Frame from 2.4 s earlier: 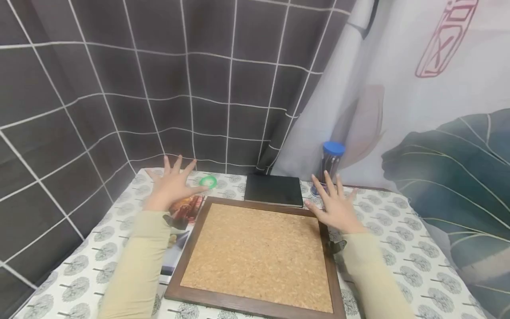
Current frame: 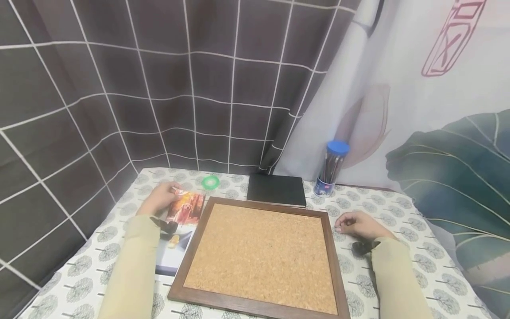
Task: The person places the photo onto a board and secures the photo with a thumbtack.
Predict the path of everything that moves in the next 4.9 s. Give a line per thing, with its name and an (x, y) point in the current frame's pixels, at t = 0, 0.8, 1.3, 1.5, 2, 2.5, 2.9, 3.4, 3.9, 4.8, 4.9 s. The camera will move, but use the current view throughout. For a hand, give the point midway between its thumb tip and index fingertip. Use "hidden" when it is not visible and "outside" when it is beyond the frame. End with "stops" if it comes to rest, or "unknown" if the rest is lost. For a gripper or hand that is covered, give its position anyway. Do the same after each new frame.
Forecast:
dog photo with autumn leaves: (186, 207) (200, 181) (230, 221) (230, 224) (229, 230) stops
left hand: (184, 193) (181, 172) (220, 205) (223, 208) (228, 211) stops
right hand: (341, 229) (346, 216) (346, 216) (346, 216) (346, 215) (309, 207) (262, 203) (235, 212) stops

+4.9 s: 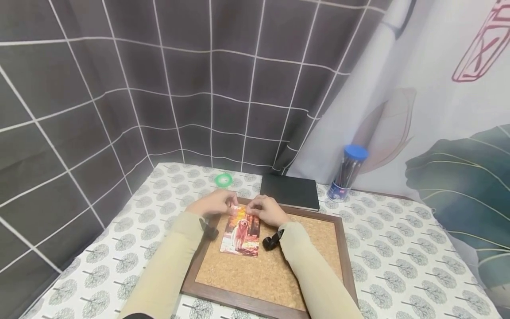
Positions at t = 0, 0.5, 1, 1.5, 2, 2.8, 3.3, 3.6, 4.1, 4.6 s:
left hand: (239, 212) (239, 212) (239, 212) (239, 212) (239, 212) (239, 212) (240, 212) (239, 213) (198, 207) (187, 225)

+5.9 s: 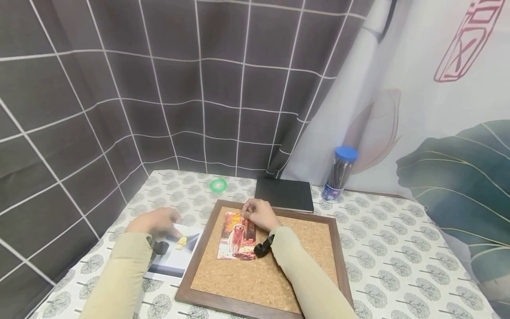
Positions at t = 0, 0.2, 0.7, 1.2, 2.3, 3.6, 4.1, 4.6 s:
white photo with yellow figure: (175, 252) (175, 252) (177, 249) (177, 235) (200, 200) (284, 237) stops
left hand: (183, 230) (182, 230) (181, 231) (180, 219) (193, 181) (280, 218) stops
right hand: (245, 214) (248, 209) (335, 217) (359, 233) stops

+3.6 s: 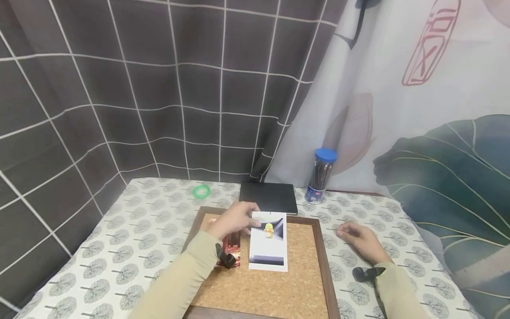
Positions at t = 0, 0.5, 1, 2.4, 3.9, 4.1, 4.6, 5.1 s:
right hand: (342, 232) (342, 232) (342, 232) (276, 219) (271, 225) stops

